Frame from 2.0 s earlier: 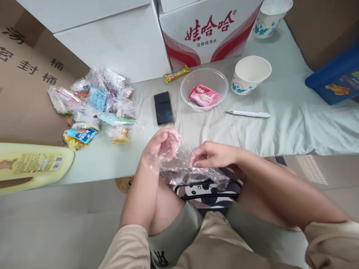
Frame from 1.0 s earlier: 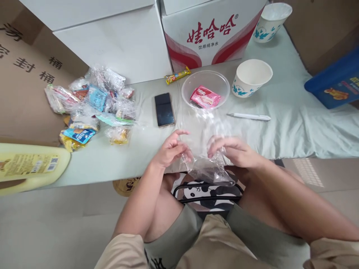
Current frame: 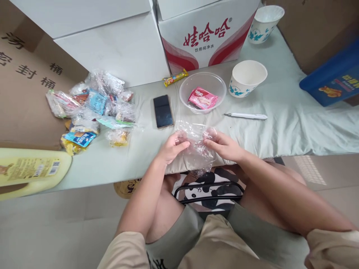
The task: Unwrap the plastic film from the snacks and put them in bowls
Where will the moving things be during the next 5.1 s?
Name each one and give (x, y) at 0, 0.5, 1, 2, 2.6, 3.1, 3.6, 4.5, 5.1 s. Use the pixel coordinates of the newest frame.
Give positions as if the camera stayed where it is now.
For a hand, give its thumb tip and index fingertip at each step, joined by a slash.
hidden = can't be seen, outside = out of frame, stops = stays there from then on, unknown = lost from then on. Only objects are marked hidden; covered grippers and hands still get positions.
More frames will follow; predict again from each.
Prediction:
clear plastic film: (196, 143) (202, 153) (202, 147) hidden hidden hidden hidden hidden hidden
blue and green snack packets: (116, 123) (116, 123) (116, 123) (116, 123) (116, 123) (143, 111) (197, 85) (200, 139) (206, 138)
clear plastic film: (118, 123) (118, 123) (118, 123) (118, 123) (118, 123) (146, 110) (200, 84) (202, 141) (206, 138)
left hand: (192, 143)/(188, 137) (185, 144)/(183, 149) (206, 154)/(203, 140) (195, 134)/(195, 136) (189, 139)/(186, 144) (189, 142)/(191, 141) (188, 147)/(187, 152) (202, 137)/(198, 133) (207, 152)/(200, 131)
right hand: (202, 141)/(199, 142) (218, 138)/(212, 140) (203, 150)/(203, 146) (230, 67)/(226, 88) (131, 126)/(124, 123) (107, 123)/(110, 119) (217, 94)/(217, 108) (209, 150)/(207, 146) (202, 142)/(207, 126)

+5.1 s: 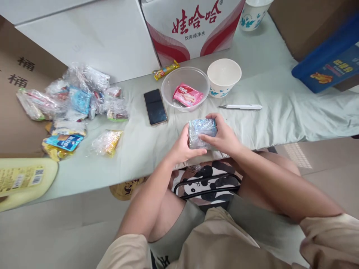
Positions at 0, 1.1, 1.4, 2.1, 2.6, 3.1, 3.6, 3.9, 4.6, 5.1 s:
blue and green snack packets: (202, 132) (171, 124) (198, 132) (196, 133) (193, 141) (197, 140) (193, 141) (189, 141) (187, 143) (183, 147)
clear plastic film: (202, 132) (170, 124) (198, 133) (188, 133) (186, 141) (189, 139) (184, 138) (180, 138) (175, 144) (171, 147)
white utility knife: (241, 107) (213, 126) (230, 112) stops
left hand: (204, 146)/(196, 125) (172, 126)/(162, 125) (189, 135)/(180, 128) (176, 134)/(172, 126) (164, 120)/(162, 127) (170, 116)/(175, 125) (161, 114)/(168, 129) (156, 115)/(159, 130) (152, 118)/(154, 133) (156, 122)/(154, 137)
right hand: (199, 137)/(203, 120) (217, 130)/(216, 133) (215, 135)/(206, 121) (208, 135)/(205, 129) (208, 157)/(218, 162) (204, 147)/(198, 123) (200, 150)/(196, 139) (197, 149)/(192, 140) (199, 147)/(193, 145) (184, 156)/(181, 152)

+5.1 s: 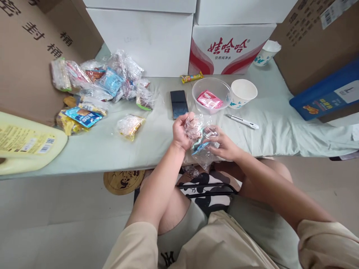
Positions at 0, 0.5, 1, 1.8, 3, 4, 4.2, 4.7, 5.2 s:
blue and green snack packets: (201, 142) (200, 141) (199, 143) (215, 89) (213, 97) stops
clear plastic film: (197, 137) (195, 139) (196, 145) (202, 137) (214, 131) (211, 132) (212, 134) (213, 143) (215, 141)
left hand: (187, 113)/(185, 124) (181, 110)/(180, 122) (190, 113)/(186, 125) (179, 111)/(174, 120) (196, 117)/(184, 108) (186, 131)/(187, 128) (186, 136)/(183, 131) (208, 131)/(199, 130) (204, 123)/(212, 128)
right hand: (205, 148)/(201, 144) (210, 141)/(205, 141) (205, 144)/(201, 145) (223, 82)/(228, 71) (236, 139)/(236, 139) (237, 129)/(236, 121) (238, 128)/(238, 130) (235, 134)/(227, 128) (220, 127)/(220, 131)

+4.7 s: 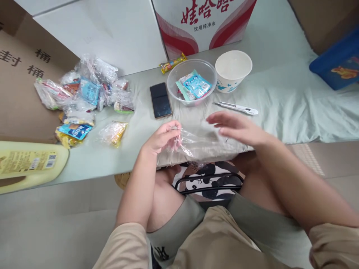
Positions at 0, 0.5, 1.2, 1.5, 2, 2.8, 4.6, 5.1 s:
clear plastic film: (194, 144) (194, 142) (192, 143) (196, 123) (191, 138) (192, 136) hidden hidden
yellow snack packet: (115, 133) (115, 133) (115, 133) (115, 133) (115, 133) (115, 133) hidden (127, 147)
clear plastic film: (112, 132) (112, 132) (112, 132) (112, 132) (112, 132) (112, 132) hidden (124, 146)
left hand: (184, 132)/(178, 131) (170, 127)/(194, 125) (178, 132)/(178, 135) (186, 128)/(179, 116) (182, 134)/(180, 126) (195, 140)/(190, 128) unknown
right hand: (215, 132)/(208, 125) (200, 125)/(202, 129) (208, 125)/(206, 126) (204, 128)/(207, 105) (203, 127)/(204, 133) (197, 143)/(191, 135) (96, 154)/(87, 132) (123, 149)/(116, 139)

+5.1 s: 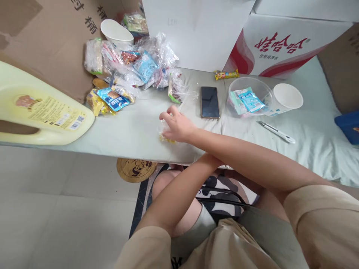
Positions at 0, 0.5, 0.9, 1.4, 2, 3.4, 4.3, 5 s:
yellow snack packet: (167, 133) (256, 131) (251, 129) (252, 124) (235, 120) (238, 132) (249, 147) (249, 95)
clear plastic film: (165, 130) (267, 132) (261, 129) (270, 124) (248, 120) (244, 131) (249, 155) (234, 140)
white utility knife: (277, 132) (277, 132) (277, 132) (277, 132) (258, 126) (309, 127) stops
right hand: (164, 132)/(160, 121) (259, 133)/(267, 127) (262, 136)/(258, 127) (280, 127)/(276, 124) (261, 135)/(254, 126) (260, 143)/(253, 141) (247, 151)/(245, 136) (247, 145)/(236, 140)

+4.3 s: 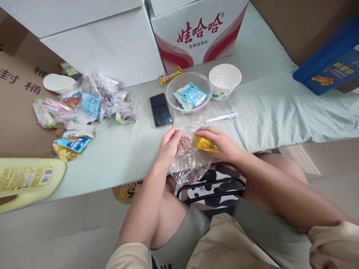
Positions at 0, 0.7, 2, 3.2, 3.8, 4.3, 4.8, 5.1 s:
yellow snack packet: (205, 143) (187, 94) stops
clear plastic film: (190, 159) (183, 145) (199, 154) (192, 132) (191, 135) (192, 132) (198, 143) hidden
left hand: (182, 127)/(183, 136) (163, 130)/(157, 125) (163, 113)/(183, 125) (185, 137)/(182, 124) (178, 135)/(177, 128) (184, 134)/(177, 130) (194, 136)/(191, 133) (181, 128)/(182, 133)
right hand: (199, 150)/(192, 136) (204, 142)/(195, 140) (196, 148)/(200, 148) (198, 136)/(206, 110) (203, 133)/(201, 127) (204, 134)/(206, 125) (200, 143)/(204, 136) (227, 87)/(231, 85)

